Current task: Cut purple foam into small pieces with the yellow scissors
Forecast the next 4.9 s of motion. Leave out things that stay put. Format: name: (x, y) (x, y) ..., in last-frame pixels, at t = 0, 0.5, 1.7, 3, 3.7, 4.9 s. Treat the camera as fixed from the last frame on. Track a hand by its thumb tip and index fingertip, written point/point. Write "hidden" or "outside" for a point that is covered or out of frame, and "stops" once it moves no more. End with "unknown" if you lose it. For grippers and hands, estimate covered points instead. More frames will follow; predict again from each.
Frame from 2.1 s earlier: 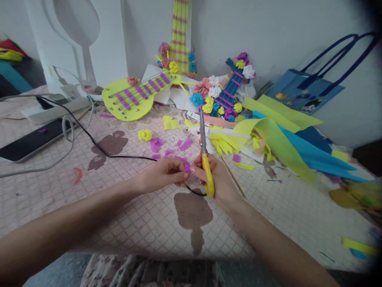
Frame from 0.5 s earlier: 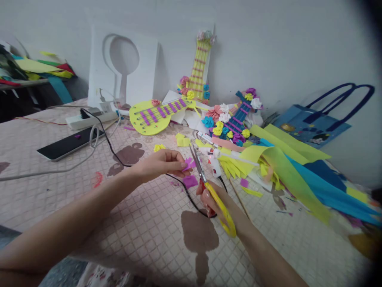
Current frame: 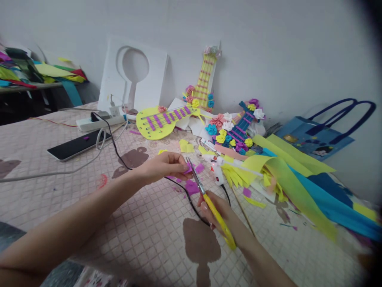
yellow-handled scissors: (205, 196) (205, 196) (207, 194) (206, 195) (205, 197) (220, 184)
small purple foam piece: (189, 169) (188, 169) (188, 169) (190, 171) (187, 172) (199, 192)
left hand: (191, 170)/(184, 170) (191, 169)/(184, 169) (192, 170)/(184, 170) (193, 172)/(186, 174) (189, 171)/(183, 172) (203, 198)/(195, 199)
right hand: (194, 207)/(202, 211) (193, 208)/(205, 210) (197, 200)/(204, 207) (200, 203)/(200, 211) (195, 208)/(206, 213) (202, 200)/(207, 195)

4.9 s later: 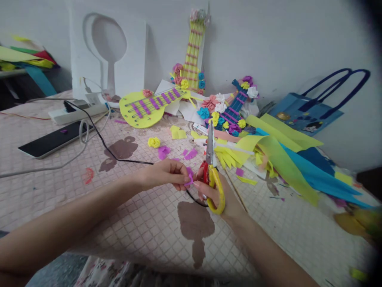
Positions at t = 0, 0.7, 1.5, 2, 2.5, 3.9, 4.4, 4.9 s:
yellow-handled scissors: (211, 167) (211, 166) (209, 166) (210, 166) (208, 167) (196, 177) stops
small purple foam piece: (190, 176) (192, 178) (191, 180) (192, 176) (189, 171) (176, 150) stops
left hand: (194, 182)/(186, 184) (198, 187)/(191, 177) (194, 180)/(189, 181) (199, 182)/(191, 180) (190, 170)/(185, 173) (181, 148)/(174, 152) stops
right hand: (193, 184)/(199, 178) (196, 180)/(202, 176) (194, 180)/(201, 177) (196, 179)/(202, 176) (196, 175)/(202, 178) (188, 189)/(196, 191) (187, 190)/(193, 191) (186, 187)/(197, 191)

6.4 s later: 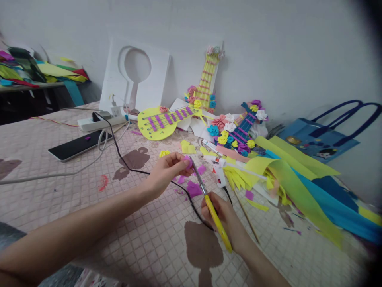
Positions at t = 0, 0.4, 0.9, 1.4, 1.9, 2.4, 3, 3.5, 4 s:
yellow-handled scissors: (207, 195) (207, 196) (208, 197) (216, 190) (225, 189) (225, 188) (209, 196) (205, 198) (204, 197)
small purple foam piece: (189, 163) (189, 162) (189, 162) (197, 180) (204, 192) (205, 191) (192, 168) (189, 165) (189, 165)
left hand: (192, 162)/(186, 165) (191, 161)/(186, 165) (193, 163)/(186, 166) (201, 179)/(194, 181) (209, 193)/(202, 194) (207, 194)/(201, 195) (194, 166)/(189, 171) (192, 164)/(188, 168) (191, 164)/(188, 167)
right hand: (196, 203)/(209, 211) (197, 204)/(210, 212) (199, 206)/(206, 212) (203, 199)/(206, 202) (204, 196)/(212, 197) (204, 198)/(211, 195) (198, 202)/(202, 210) (194, 203)/(199, 210) (193, 202)/(199, 209)

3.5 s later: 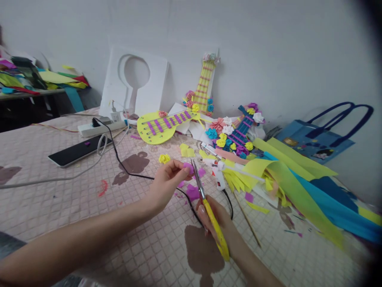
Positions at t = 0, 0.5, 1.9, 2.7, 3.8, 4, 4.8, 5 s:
yellow-handled scissors: (205, 201) (203, 200) (202, 199) (224, 192) (225, 188) (225, 189) (210, 197) (207, 199)
small purple foam piece: (188, 169) (188, 168) (187, 169) (203, 193) (205, 200) (203, 195) (190, 170) (189, 169)
left hand: (191, 168)/(187, 172) (190, 167)/(187, 171) (189, 167)/(186, 171) (207, 195)/(200, 199) (208, 202)/(204, 198) (205, 197)/(199, 199) (192, 169)/(187, 172) (193, 169)/(186, 172)
right hand: (193, 207)/(199, 214) (193, 205)/(199, 212) (191, 205)/(199, 213) (205, 197)/(211, 198) (206, 200)/(212, 197) (209, 195)/(212, 198) unknown

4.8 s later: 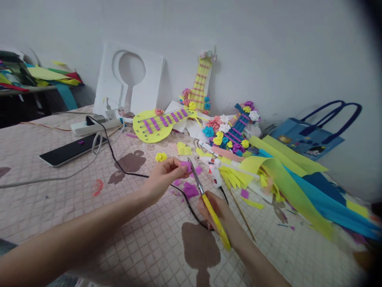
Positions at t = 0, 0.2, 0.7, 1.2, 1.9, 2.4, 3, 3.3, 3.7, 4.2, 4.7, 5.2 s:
yellow-handled scissors: (207, 194) (204, 196) (203, 196) (203, 196) (203, 196) (203, 196) (215, 188) (218, 186) (207, 195) (199, 197) stops
small purple foam piece: (186, 167) (186, 167) (186, 167) (186, 167) (184, 164) (184, 164) (199, 191) (199, 191) (190, 171) (185, 166) stops
left hand: (188, 167)/(183, 170) (189, 167)/(183, 170) (189, 167)/(182, 170) (187, 165)/(184, 168) (185, 163)/(181, 166) (185, 162)/(180, 166) (203, 188)/(197, 193) (201, 189)/(195, 193) (189, 168)/(184, 173) (185, 164)/(182, 168) stops

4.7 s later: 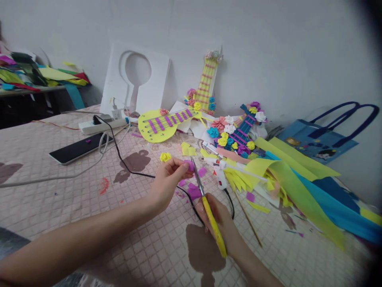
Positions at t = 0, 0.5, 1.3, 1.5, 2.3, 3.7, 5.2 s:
yellow-handled scissors: (204, 199) (204, 197) (213, 194) (218, 190) (224, 186) (231, 187) (227, 186)
small purple foam piece: (189, 166) (189, 166) (178, 169) stops
purple foam strip: (202, 172) (202, 172) (202, 172) (202, 172) (202, 172) (204, 173) (208, 196)
left hand: (189, 164)/(188, 168) (190, 163)/(187, 168) (177, 167)/(180, 166) (181, 166)/(184, 167) (183, 175)/(185, 177) (200, 173)/(200, 171) (208, 193)/(201, 192)
right hand: (194, 206)/(201, 212) (193, 204)/(201, 212) (200, 202)/(211, 208) (204, 198)/(213, 204) (212, 192)/(219, 203) (220, 191)/(222, 198) (210, 195)/(215, 193)

